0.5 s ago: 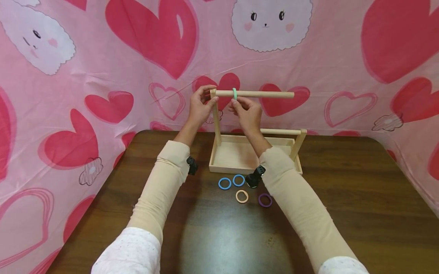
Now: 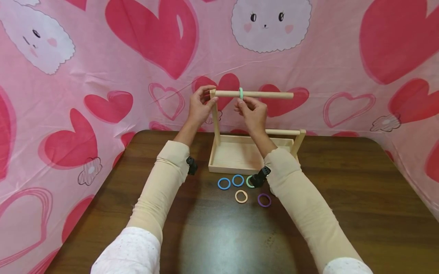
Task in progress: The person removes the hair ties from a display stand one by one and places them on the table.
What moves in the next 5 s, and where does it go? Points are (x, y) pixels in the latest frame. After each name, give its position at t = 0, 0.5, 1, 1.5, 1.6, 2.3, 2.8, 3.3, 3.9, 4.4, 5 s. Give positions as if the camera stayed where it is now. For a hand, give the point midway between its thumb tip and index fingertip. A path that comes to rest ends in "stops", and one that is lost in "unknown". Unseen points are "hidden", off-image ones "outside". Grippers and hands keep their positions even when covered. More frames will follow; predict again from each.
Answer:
mint green hair tie: (241, 94) (250, 92) (259, 93) (269, 93) (272, 93) (282, 94) (294, 95) (306, 99) (312, 119) (311, 147) (307, 178)
right hand: (239, 97) (247, 95) (259, 93) (269, 93) (272, 93) (284, 93) (297, 94) (308, 99) (315, 122) (317, 151) (312, 183)

